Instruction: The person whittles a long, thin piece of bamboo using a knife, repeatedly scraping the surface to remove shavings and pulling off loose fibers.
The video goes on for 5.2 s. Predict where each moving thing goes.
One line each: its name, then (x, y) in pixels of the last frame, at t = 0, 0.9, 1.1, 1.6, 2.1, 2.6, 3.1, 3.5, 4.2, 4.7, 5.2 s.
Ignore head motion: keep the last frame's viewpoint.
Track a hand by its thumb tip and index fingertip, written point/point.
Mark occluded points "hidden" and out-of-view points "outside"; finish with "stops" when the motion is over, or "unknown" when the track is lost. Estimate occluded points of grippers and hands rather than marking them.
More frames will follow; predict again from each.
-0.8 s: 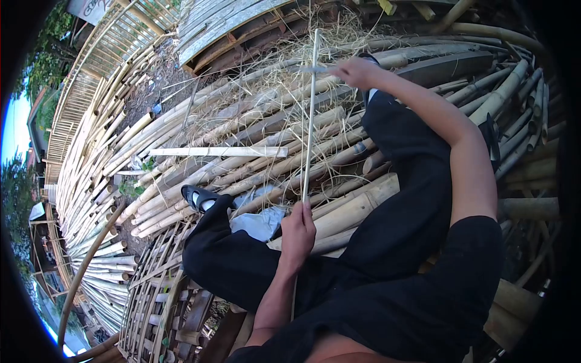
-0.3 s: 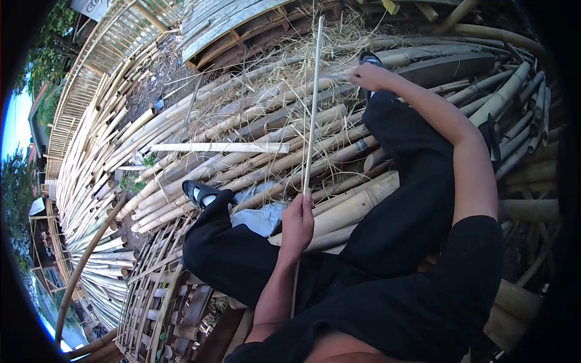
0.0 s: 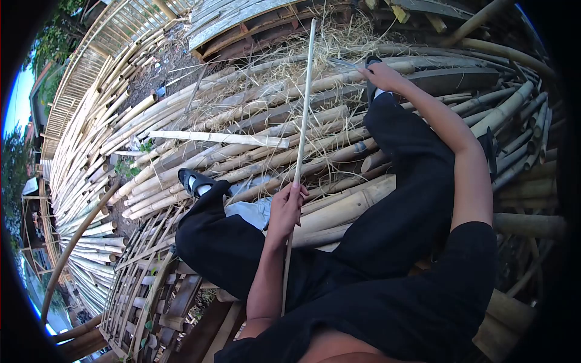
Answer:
long thin bamboo strip: (298, 172) (284, 169) (280, 167) (282, 168) (296, 170) (306, 183) (323, 188) (330, 191) (317, 192) (290, 188) (274, 196)
knife with dark handle: (358, 68) (297, 144) (295, 152) (334, 77) (310, 113) (313, 99) (337, 86) (352, 79) (330, 75) (294, 159) (281, 141)
left hand: (295, 181)/(305, 193) (287, 173)/(286, 169) (282, 176)/(279, 166) (285, 177)/(285, 168) (297, 173)/(309, 166) (281, 168)/(313, 170) (314, 186)/(331, 190) (337, 203)/(340, 202) (326, 188)/(330, 190) (293, 173)/(299, 175) (267, 177)/(278, 177)
right hand: (359, 67)/(372, 74) (304, 142)/(319, 138) (303, 150)/(315, 145) (336, 79)/(347, 84) (292, 121)/(305, 128) (298, 106)/(306, 114) (326, 85)/(323, 91) (338, 75)/(330, 81) (327, 84)/(346, 81) (301, 166)/(315, 160) (290, 151)/(304, 146)

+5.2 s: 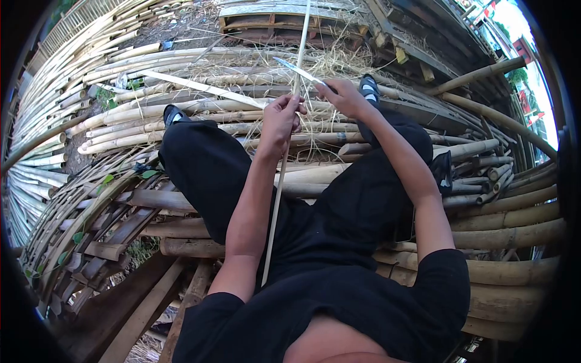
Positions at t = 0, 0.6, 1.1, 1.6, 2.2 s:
long thin bamboo strip: (292, 113) (283, 115) (283, 110) (290, 107) (275, 117)
knife with dark handle: (310, 78) (291, 106) (290, 101) (298, 93) (290, 107)
left hand: (296, 93)/(302, 99) (292, 109)/(290, 110) (290, 109)/(290, 106) (293, 113)/(302, 102) (282, 115)/(293, 117)
right hand: (317, 84)/(323, 91) (299, 109)/(306, 109) (299, 104)/(308, 107) (307, 101)/(315, 103) (305, 107)/(313, 108)

